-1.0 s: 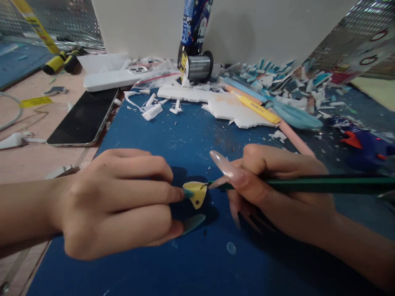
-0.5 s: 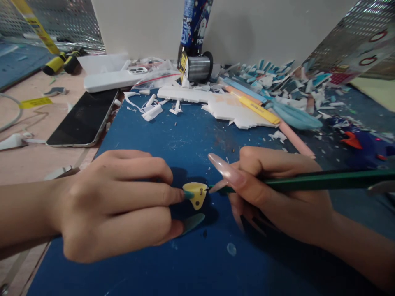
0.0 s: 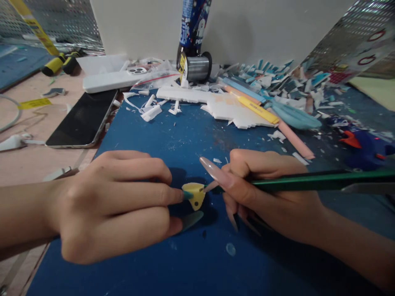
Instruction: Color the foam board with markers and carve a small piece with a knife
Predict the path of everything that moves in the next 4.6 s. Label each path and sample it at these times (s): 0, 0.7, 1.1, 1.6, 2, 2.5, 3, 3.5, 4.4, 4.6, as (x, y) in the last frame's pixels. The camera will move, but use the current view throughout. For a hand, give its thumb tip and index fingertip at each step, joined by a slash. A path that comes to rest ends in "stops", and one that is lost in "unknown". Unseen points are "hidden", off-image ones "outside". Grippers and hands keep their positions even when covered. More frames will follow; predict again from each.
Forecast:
green craft knife: (302, 182) (306, 183) (306, 184) (305, 185) (314, 184) (344, 182) (343, 179) (339, 179) (331, 182) (328, 182)
left hand: (176, 219)/(148, 220) (180, 216)/(150, 218) (182, 218)/(150, 217) (178, 217)/(150, 216) (187, 228)/(180, 175) (197, 205)/(207, 156) (194, 205)/(205, 160) (195, 205)/(206, 161) (218, 236)/(181, 180) (216, 224)/(182, 184)
right hand: (217, 172)/(247, 203) (222, 170)/(259, 203) (222, 171)/(262, 201) (223, 170)/(256, 203) (222, 171)/(250, 208) (220, 170)/(252, 204) (220, 168)/(250, 203) stops

